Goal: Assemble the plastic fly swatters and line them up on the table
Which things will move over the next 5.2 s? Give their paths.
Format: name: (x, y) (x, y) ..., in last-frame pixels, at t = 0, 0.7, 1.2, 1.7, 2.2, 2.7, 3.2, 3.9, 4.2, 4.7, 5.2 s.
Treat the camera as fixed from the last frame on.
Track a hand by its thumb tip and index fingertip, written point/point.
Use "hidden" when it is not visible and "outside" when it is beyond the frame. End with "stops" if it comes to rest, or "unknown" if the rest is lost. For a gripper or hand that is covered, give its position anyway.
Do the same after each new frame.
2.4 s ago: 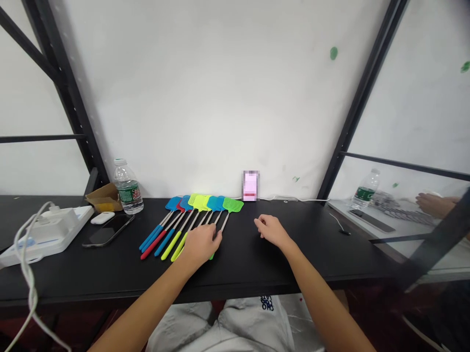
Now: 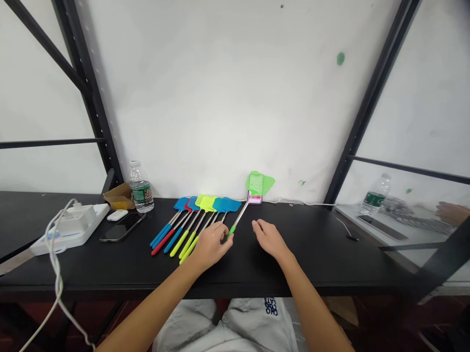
green swatter head: (259, 183) (290, 204) (296, 208) (285, 208) (281, 209) (283, 205) (301, 206) (303, 211) (291, 207) (264, 207) (270, 208)
metal rod of green swatter: (241, 214) (261, 231) (264, 229) (256, 231) (255, 233) (253, 231) (261, 223) (260, 219) (254, 226) (241, 253) (240, 247)
green handle grip: (230, 233) (243, 250) (242, 246) (237, 247) (232, 257) (232, 251) (235, 244) (233, 241) (229, 242) stops
left hand: (230, 234)/(227, 240) (243, 252)/(240, 255) (241, 248)/(238, 252) (241, 247)/(239, 250) (247, 248)/(242, 256) (246, 244)/(242, 253) (244, 242)/(242, 249) (237, 242)/(236, 239) (237, 237)/(235, 229) (250, 248)/(249, 249) (248, 244)/(248, 251)
right hand: (255, 221)/(258, 234) (274, 208)/(270, 220) (280, 209)/(277, 218) (268, 213)/(268, 221) (266, 212)/(266, 222) (258, 216)/(263, 232) (274, 209)/(276, 223) (273, 209)/(273, 221) (265, 213)/(266, 225) (249, 225)/(251, 242) (259, 213)/(254, 225)

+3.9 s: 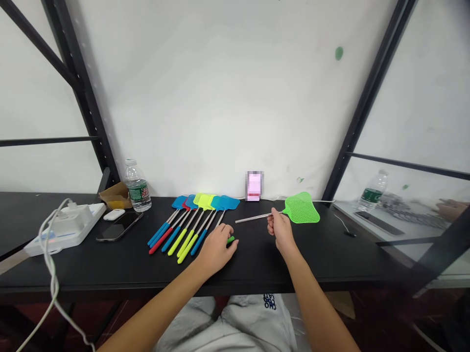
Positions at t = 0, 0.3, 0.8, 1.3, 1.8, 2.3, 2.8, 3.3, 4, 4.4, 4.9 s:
green swatter head: (301, 208) (289, 204) (262, 204) (268, 205) (253, 215) (254, 213) (281, 211) (266, 217) (264, 215) (268, 218) (262, 216)
metal rod of green swatter: (258, 217) (252, 224) (239, 251) (238, 245) (219, 272) (215, 270) (207, 274) (211, 277) (212, 280) (244, 244) (249, 240)
green handle grip: (230, 240) (226, 240) (216, 243) stops
left hand: (235, 240)/(234, 237) (235, 235)/(233, 227) (248, 246)/(247, 247) (246, 242)/(246, 248) (244, 238)/(239, 250) (244, 236)/(238, 248) (231, 235)/(228, 247) (238, 246)/(233, 256) (238, 247)/(235, 259) (253, 214)/(253, 224) (252, 215)/(248, 222)
right hand: (271, 207)/(271, 218) (263, 210)/(264, 223) (247, 223)/(249, 240) (257, 211)/(252, 223) (241, 225)/(249, 237) (242, 221)/(247, 237) (271, 218)/(277, 227) (263, 226)/(269, 237) (265, 225)/(266, 229) (269, 222)/(268, 225) (265, 225)/(266, 229)

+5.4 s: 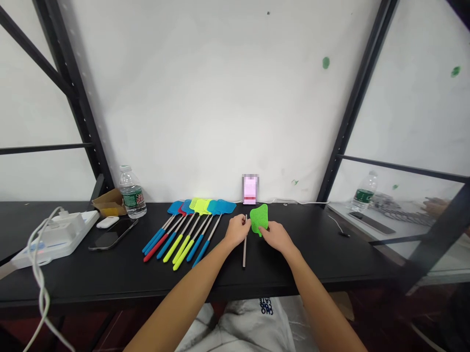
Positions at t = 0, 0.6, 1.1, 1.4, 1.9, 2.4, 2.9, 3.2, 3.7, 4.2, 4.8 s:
green swatter head: (259, 218) (270, 208) (269, 208) (269, 207) (269, 206) (270, 207) (269, 207) (272, 209) (288, 204) (292, 201) (302, 205)
metal rod of green swatter: (245, 244) (241, 247) (241, 247) (242, 247) (241, 247) (242, 247) (242, 247) (243, 247) (263, 227) (265, 227) (263, 222)
left hand: (249, 220)/(246, 226) (259, 223)/(259, 232) (262, 225)/(261, 234) (262, 224)/(261, 234) (261, 225)/(259, 233) (261, 224)/(260, 233) (260, 225)/(260, 233) (264, 227)/(261, 234) (265, 232)/(259, 238) (261, 231)/(258, 232) (225, 239)/(221, 239)
right hand: (260, 227)/(263, 234) (265, 216)/(265, 224) (264, 216)/(263, 224) (263, 216)/(263, 224) (264, 216)/(263, 224) (264, 216)/(263, 225) (263, 217)/(263, 226) (260, 218)/(264, 230) (272, 210)/(275, 220) (270, 210)/(270, 221) (276, 210)/(273, 217)

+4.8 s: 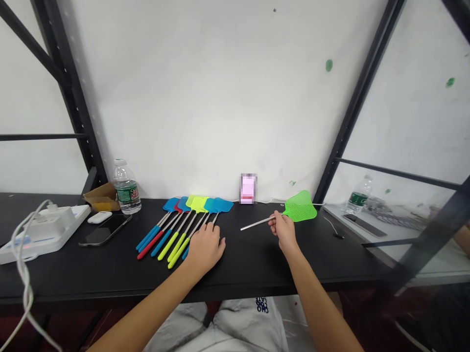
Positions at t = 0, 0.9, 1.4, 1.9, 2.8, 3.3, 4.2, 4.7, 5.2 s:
green swatter head: (300, 206) (289, 206) (288, 201) (295, 181) (275, 182) (316, 181) (283, 185) (263, 182) (292, 191)
metal rod of green swatter: (261, 222) (254, 230) (254, 228) (259, 224) (251, 226) (276, 219) (259, 224) (252, 214) (293, 215)
green handle grip: (218, 246) (232, 245) (233, 245) (245, 242) (243, 243) (248, 248) (247, 246) (243, 243) (294, 244)
left hand: (222, 238)/(218, 238) (231, 245)/(232, 247) (233, 246)/(235, 248) (247, 244)/(246, 246) (249, 246)/(251, 253) (254, 248)/(246, 263) (252, 247)/(251, 258) (248, 244)/(249, 254) (252, 251)/(249, 259)
right hand: (274, 210)/(271, 217) (267, 213)/(268, 220) (267, 210)/(266, 218) (270, 208)/(263, 215) (258, 212)/(253, 221) (290, 199)/(283, 209) (265, 206)/(261, 217) (242, 232)/(244, 237) (287, 225)/(295, 232)

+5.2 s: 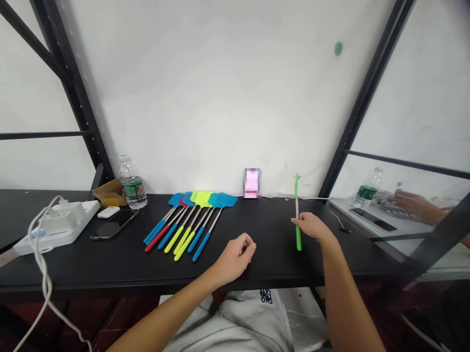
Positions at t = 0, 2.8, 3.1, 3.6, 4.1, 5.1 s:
green swatter head: (297, 185) (285, 204) stops
metal rod of green swatter: (297, 209) (297, 220) stops
green handle grip: (298, 238) (313, 241) stops
blue swatter head: (217, 199) (220, 197) (237, 173) (288, 198) (262, 208) (269, 210)
metal rod of blue swatter: (207, 217) (208, 213) (214, 198) (244, 220) (231, 234) (216, 249)
blue handle grip: (195, 240) hidden (191, 217) (215, 236) (184, 275) (179, 302)
left hand: (256, 245)/(253, 252) (201, 225)/(195, 230) (195, 221)/(189, 227) (216, 238)/(212, 240) (231, 241)/(223, 248) (235, 226)/(226, 240)
right hand: (291, 219)/(300, 226) (260, 319)/(235, 294) (258, 240)/(250, 242) (274, 198)/(269, 206) (248, 215)/(244, 221) (259, 217)/(263, 226)

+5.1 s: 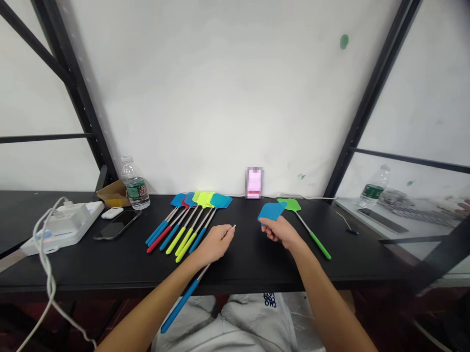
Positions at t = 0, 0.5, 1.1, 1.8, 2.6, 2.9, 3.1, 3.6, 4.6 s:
blue swatter head: (272, 211) (254, 218) stops
metal rod of blue swatter: (217, 251) (217, 255) (225, 256) (259, 220) (259, 219) (257, 216) (255, 218) (255, 228) (235, 226)
blue handle grip: (180, 305) (181, 308) (193, 304) (230, 239) (231, 241) (231, 240) (231, 241) (232, 245) hidden
left hand: (236, 228)/(228, 241) (236, 232)/(228, 243) (243, 238)/(235, 249) (242, 235)/(238, 244) (244, 238)/(240, 244) (242, 236)/(234, 249) (243, 238)/(236, 250) (242, 247)/(235, 253) (232, 240)/(226, 244)
right hand: (262, 218)/(266, 227) (260, 219)/(268, 232) (243, 227)/(249, 237) (256, 210)/(259, 225) (254, 212)/(260, 229) (259, 207)/(259, 223) (259, 208)/(260, 221) (257, 215)/(260, 225) (261, 228)/(265, 231)

